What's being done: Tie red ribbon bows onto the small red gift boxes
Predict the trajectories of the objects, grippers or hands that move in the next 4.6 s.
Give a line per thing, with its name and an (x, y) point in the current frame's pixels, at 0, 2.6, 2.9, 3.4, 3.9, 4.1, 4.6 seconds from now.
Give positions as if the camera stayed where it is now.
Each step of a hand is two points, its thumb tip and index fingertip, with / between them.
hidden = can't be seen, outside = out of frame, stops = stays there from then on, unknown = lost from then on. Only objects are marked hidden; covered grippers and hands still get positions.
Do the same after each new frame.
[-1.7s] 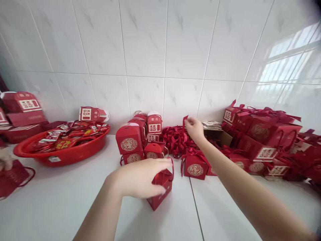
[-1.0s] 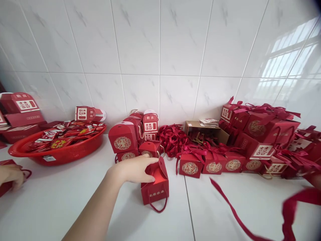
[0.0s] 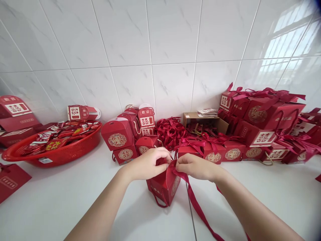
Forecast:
small red gift box with rope handles: (165, 185) (182, 187) (181, 215) (185, 224) (188, 215) (185, 210) (182, 207)
red satin ribbon: (191, 191) (197, 180) (185, 195) (189, 207) (194, 196) (190, 189) (189, 192)
right hand: (178, 171)/(187, 172) (195, 176)/(205, 182) (196, 193)/(202, 192) (202, 186)/(208, 186) (209, 185)/(216, 184) (213, 185)/(223, 186) (210, 185)/(228, 195)

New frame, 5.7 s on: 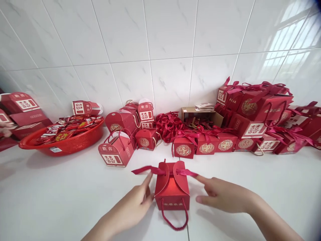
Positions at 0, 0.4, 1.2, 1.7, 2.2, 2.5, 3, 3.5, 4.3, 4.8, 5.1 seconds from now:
small red gift box with rope handles: (172, 187) (172, 187) (172, 187) (172, 187) (171, 199) (171, 197) (163, 196) (178, 195) (168, 192) (171, 191) (172, 190)
red satin ribbon: (177, 172) (180, 168) (182, 170) (181, 168) (178, 177) (177, 178) (174, 172) (181, 176) (179, 176) (178, 176) (168, 129)
left hand: (154, 197)/(157, 181) (140, 164)/(137, 160) (137, 174)/(136, 166) (126, 171)/(126, 173) (142, 129)/(149, 129) (151, 122)/(153, 123) (154, 118)/(156, 117) (150, 124)/(153, 122) (150, 115)/(150, 113) (152, 117)/(154, 116) (167, 125)/(155, 106)
right hand: (199, 200)/(191, 181) (213, 149)/(208, 155) (222, 146)/(220, 149) (226, 155)/(224, 159) (211, 132)/(212, 134) (193, 121)/(192, 123) (193, 105)/(188, 113) (205, 106)/(202, 113) (205, 107)/(202, 115) (196, 108)/(193, 116) (178, 121)/(173, 123)

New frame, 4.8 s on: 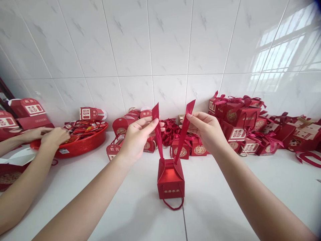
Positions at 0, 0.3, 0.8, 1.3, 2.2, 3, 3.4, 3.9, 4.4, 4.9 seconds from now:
red satin ribbon: (176, 159) (169, 128) (167, 143) (169, 142) (171, 167) (171, 167) (171, 168) (171, 168) (174, 163) (172, 163)
left hand: (159, 120)/(160, 120) (169, 125)/(160, 113) (162, 134)/(163, 124) (154, 139)/(153, 123) (130, 167)/(134, 159) (139, 165)/(138, 163) (168, 166)/(160, 164) (165, 167)/(157, 167) (177, 165)/(178, 164) (168, 157)/(171, 158)
right hand: (187, 115)/(186, 119) (176, 123)/(173, 124) (176, 137)/(166, 140) (187, 144)/(181, 142) (213, 170)/(217, 172) (204, 162)/(204, 161) (175, 165)/(186, 169) (181, 167)/(190, 171) (185, 162)/(181, 164) (185, 171)/(187, 172)

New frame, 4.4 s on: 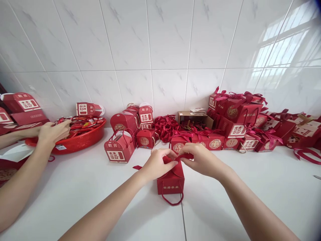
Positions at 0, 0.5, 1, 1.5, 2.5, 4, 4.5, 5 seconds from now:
small red gift box with rope handles: (171, 177) (171, 177) (171, 177) (171, 177) (169, 182) (171, 183) (169, 180) (170, 190)
red satin ribbon: (173, 160) (171, 160) (170, 159) (168, 161) (167, 167) (170, 167) (170, 164) (169, 172)
left hand: (176, 162)/(177, 160) (167, 153)/(169, 154) (166, 152)/(166, 156) (159, 156)/(158, 161) (173, 150)/(174, 147) (165, 162)/(165, 165) (168, 165)/(167, 166) (166, 171)/(166, 175)
right hand: (184, 158)/(180, 161) (184, 168)/(186, 169) (173, 158)/(170, 156) (172, 157)/(170, 162) (167, 164)/(174, 173) (169, 164)/(169, 171) (170, 161)/(167, 170) (178, 166)/(173, 166)

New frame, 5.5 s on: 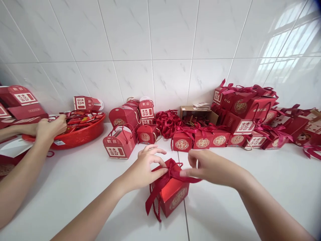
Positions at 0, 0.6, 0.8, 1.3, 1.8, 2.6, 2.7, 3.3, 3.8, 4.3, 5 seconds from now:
red satin ribbon: (170, 173) (168, 172) (163, 174) (163, 180) (170, 181) (170, 179) (170, 179) (170, 179) (171, 178) (172, 175) (174, 171)
left hand: (166, 170)/(166, 174) (165, 169)/(162, 174) (162, 169)/(161, 172) (163, 164)/(164, 168) (162, 170)/(168, 167) (167, 178)/(165, 178) (168, 180)/(166, 176) (168, 181)/(162, 177) (167, 173)/(157, 175) (173, 167)/(165, 173) (172, 173)/(160, 177)
right hand: (180, 176)/(192, 170) (175, 167)/(169, 170) (180, 174)/(159, 175) (179, 180)/(161, 189) (183, 178)/(167, 193) (182, 177)/(167, 190) (182, 177)/(167, 190) (178, 179)/(166, 190) (179, 177)/(167, 190) (178, 170)/(171, 174) (182, 160)/(185, 158)

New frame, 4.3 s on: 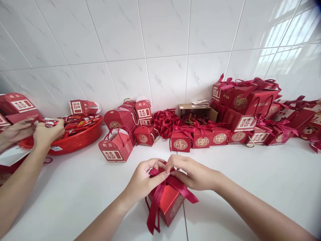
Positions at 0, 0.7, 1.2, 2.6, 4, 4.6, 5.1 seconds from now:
small red gift box with rope handles: (168, 198) (168, 195) (168, 198) (169, 190) (168, 198) (185, 166) (206, 133)
red satin ribbon: (167, 179) (170, 175) (169, 179) (166, 180) (164, 191) (184, 149) (205, 120)
left hand: (168, 171)/(160, 177) (168, 176)/(155, 182) (169, 177)/(163, 181) (162, 172)/(153, 184) (159, 163)/(156, 185) (149, 154)/(153, 147) (153, 157)/(155, 152)
right hand: (174, 173)/(166, 179) (178, 162)/(181, 160) (172, 172)/(173, 170) (180, 167)/(172, 165) (171, 191)/(171, 194) (191, 145)/(193, 149) unknown

